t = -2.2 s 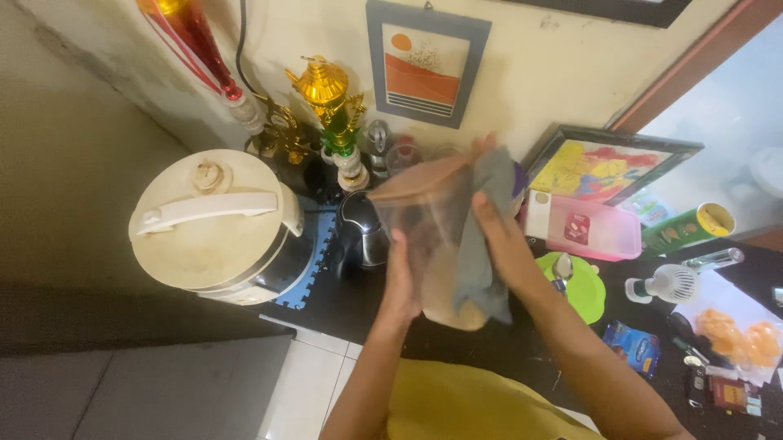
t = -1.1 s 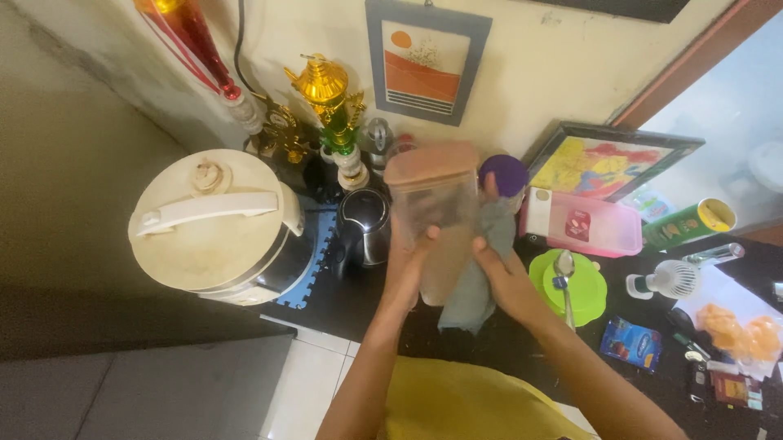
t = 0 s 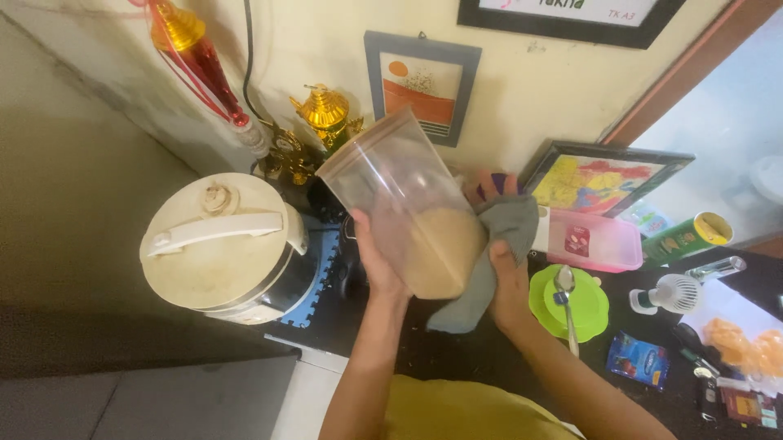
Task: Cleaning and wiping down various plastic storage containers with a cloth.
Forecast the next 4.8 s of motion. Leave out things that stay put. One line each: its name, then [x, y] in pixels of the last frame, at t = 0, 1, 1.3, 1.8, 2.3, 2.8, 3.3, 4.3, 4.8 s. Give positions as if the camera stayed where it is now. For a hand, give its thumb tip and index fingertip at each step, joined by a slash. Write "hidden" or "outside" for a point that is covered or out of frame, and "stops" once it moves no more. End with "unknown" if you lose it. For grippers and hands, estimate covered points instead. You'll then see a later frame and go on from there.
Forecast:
clear plastic container with pink lid: [407, 208] [428, 236] [416, 225] [432, 203] [457, 255] [421, 241] [430, 244] [437, 299] [434, 302]
grey cleaning cloth: [489, 259] [496, 270] [487, 289] [484, 278] [505, 241] [479, 281] [508, 263] [447, 278] [439, 289]
left hand: [350, 212]/[394, 167] [410, 260]/[409, 217] [387, 246]/[399, 207] [455, 247]/[378, 193] [434, 261]/[454, 250] [394, 251]/[415, 222] [446, 283]/[393, 228] [445, 309]/[417, 275] [447, 313]/[413, 278]
right hand: [498, 245]/[500, 201] [498, 239]/[483, 225] [482, 276]/[481, 248] [474, 254]/[491, 205] [504, 193]/[502, 161] [477, 244]/[471, 227] [530, 248]/[524, 260] [417, 321]/[403, 289] [409, 295]/[411, 266]

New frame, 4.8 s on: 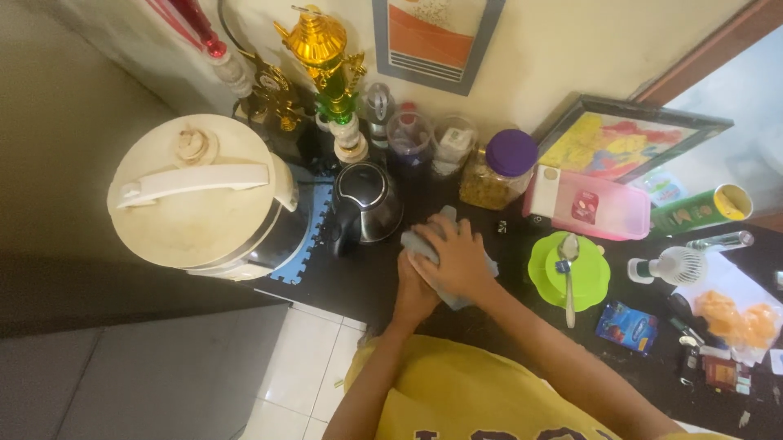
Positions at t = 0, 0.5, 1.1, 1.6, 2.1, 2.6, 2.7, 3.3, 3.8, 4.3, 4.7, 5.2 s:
grey cleaning cloth: [447, 254] [464, 235] [440, 254] [449, 238] [442, 248] [444, 237] [448, 234] [446, 254] [459, 242] [486, 211] [464, 249] [450, 236]
left hand: [452, 278]/[417, 240] [452, 287]/[415, 236] [452, 285]/[443, 250] [453, 293]/[420, 236] [442, 283]/[435, 248] [449, 295]/[421, 230] [450, 297]/[430, 231] [452, 292]/[427, 231] [455, 294]/[434, 231] [422, 266]/[411, 234] [441, 257]/[430, 248] [420, 241]/[404, 220]
right hand: [414, 260]/[417, 228] [448, 211]/[457, 208] [411, 275]/[403, 243] [427, 214]/[441, 202] [410, 280]/[402, 241] [427, 214]/[442, 206] [431, 210]/[445, 197] [427, 263]/[426, 225] [446, 214]/[453, 210] [535, 186]/[510, 184] [513, 211]/[482, 219] [486, 247]/[484, 205]

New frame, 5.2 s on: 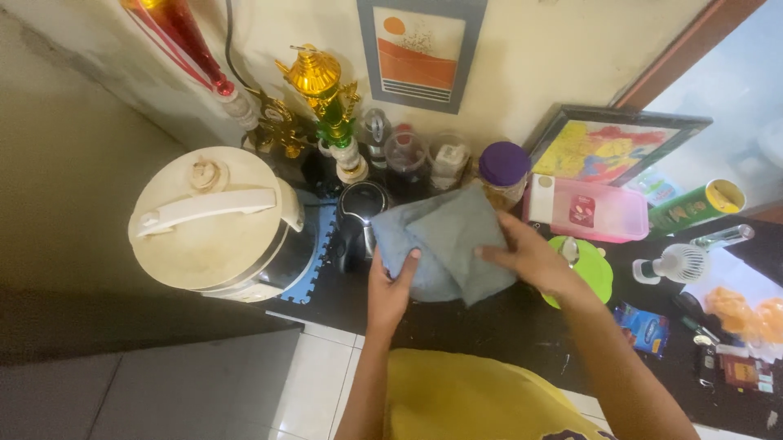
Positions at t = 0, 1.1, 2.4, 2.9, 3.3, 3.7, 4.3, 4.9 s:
grey cleaning cloth: [445, 247] [437, 255] [469, 283] [458, 260] [460, 268] [444, 249] [461, 275] [447, 268]
left hand: [416, 253]/[401, 235] [411, 247]/[412, 232] [435, 262]/[446, 234] [454, 316]/[416, 241] [453, 297]/[425, 252] [452, 306]/[415, 254] [452, 303]/[419, 250] [455, 299]/[423, 250]
right hand: [479, 256]/[476, 216] [469, 243]/[459, 226] [472, 293]/[463, 254] [462, 286]/[428, 254] [444, 303]/[425, 269] [416, 261]/[408, 235] [455, 298]/[432, 277] [443, 293]/[420, 272]

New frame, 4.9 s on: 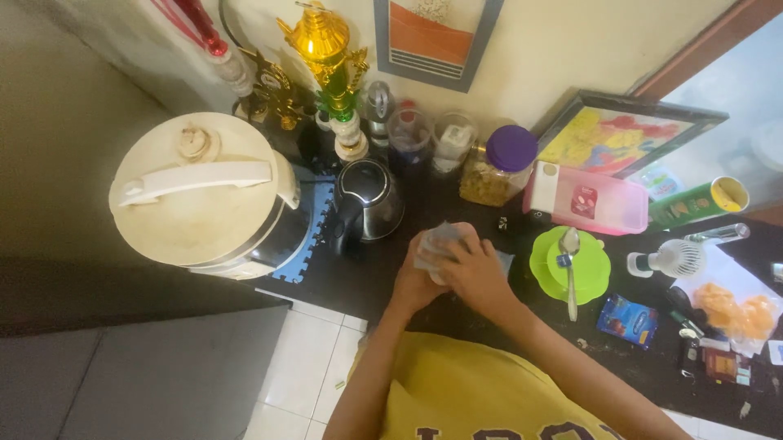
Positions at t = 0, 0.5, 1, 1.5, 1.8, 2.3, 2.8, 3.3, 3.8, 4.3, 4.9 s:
clear plastic container with pink lid: [445, 254] [448, 255] [447, 256] [450, 253] [451, 254] [451, 251] [449, 253] [451, 248] [455, 239] [451, 239] [447, 235]
grey cleaning cloth: [455, 252] [477, 236] [477, 246] [463, 257] [487, 237] [463, 255] [473, 232] [476, 259] [490, 226] [465, 251] [473, 224]
left hand: [461, 283]/[429, 232] [459, 286]/[428, 231] [458, 287]/[427, 232] [461, 284]/[431, 232] [458, 288]/[427, 231] [461, 281]/[432, 230] [460, 286]/[426, 229] [461, 283]/[438, 227] [453, 275]/[444, 210] stops
right hand: [449, 277]/[427, 254] [469, 255]/[446, 231] [475, 271]/[452, 253] [457, 280]/[435, 261] [489, 262]/[466, 240] [455, 280]/[435, 258] [458, 250]/[444, 223] [462, 281]/[444, 254] [471, 237]/[466, 205] [441, 260]/[443, 227] [451, 227]/[458, 197]

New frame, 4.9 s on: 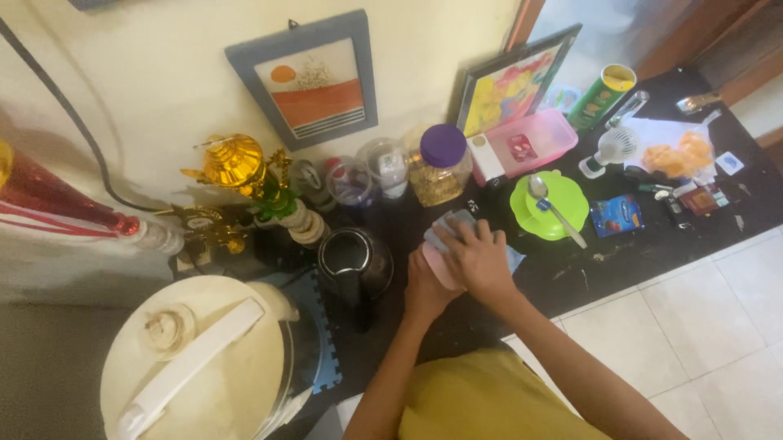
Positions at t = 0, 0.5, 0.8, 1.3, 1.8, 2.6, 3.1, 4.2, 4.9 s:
grey cleaning cloth: [465, 238] [479, 257] [469, 239] [481, 249] [452, 266] [453, 265] [466, 237] [452, 251] [460, 241]
left hand: [470, 286]/[428, 242] [475, 281]/[459, 237] [468, 286]/[427, 243] [469, 288]/[433, 243] [454, 278]/[438, 248] [455, 278]/[434, 249] [469, 289]/[430, 243] [464, 285]/[431, 245] [465, 292]/[421, 246]
right hand: [448, 253]/[436, 224] [470, 286]/[450, 256] [447, 254]/[443, 225] [469, 273]/[454, 244] [440, 290]/[422, 261] [443, 288]/[422, 258] [449, 253]/[439, 224] [436, 271]/[424, 244] [444, 259]/[429, 230]

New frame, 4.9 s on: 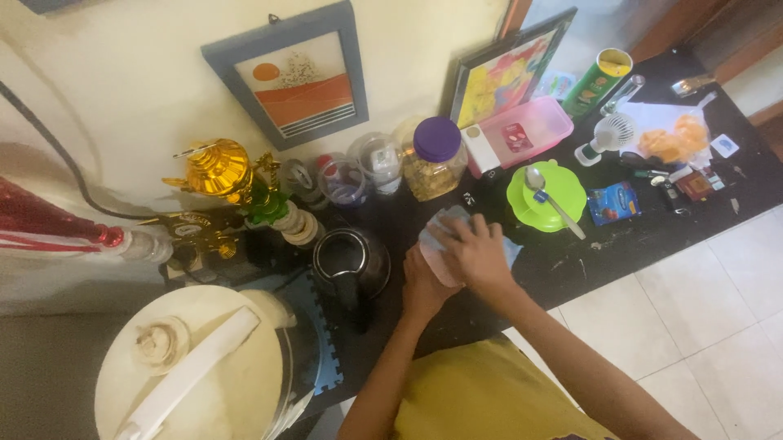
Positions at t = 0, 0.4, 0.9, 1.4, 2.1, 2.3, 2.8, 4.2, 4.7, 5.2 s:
clear plastic container with pink lid: [444, 254] [450, 254] [457, 264] [419, 223] [431, 239] [404, 225] [414, 208] [429, 226] [408, 202] [433, 195]
grey cleaning cloth: [462, 235] [462, 265] [528, 218] [456, 237] [458, 193] [447, 211] [488, 245] [464, 197] [451, 246] [499, 222]
left hand: [467, 285]/[422, 239] [475, 282]/[451, 249] [462, 284]/[423, 232] [366, 217]/[401, 193] [374, 213]/[411, 184] [346, 211]/[386, 176] [342, 190]/[374, 176] [393, 214]/[411, 191] [366, 194]/[353, 163] [406, 211]/[384, 175]
right hand: [446, 253]/[430, 224] [462, 290]/[436, 270] [531, 216]/[527, 206] [455, 270]/[447, 224] [453, 223]/[459, 154] [448, 256]/[452, 189] [450, 279]/[476, 191] [460, 224]/[461, 143] [442, 283]/[430, 235] [489, 231]/[499, 190]

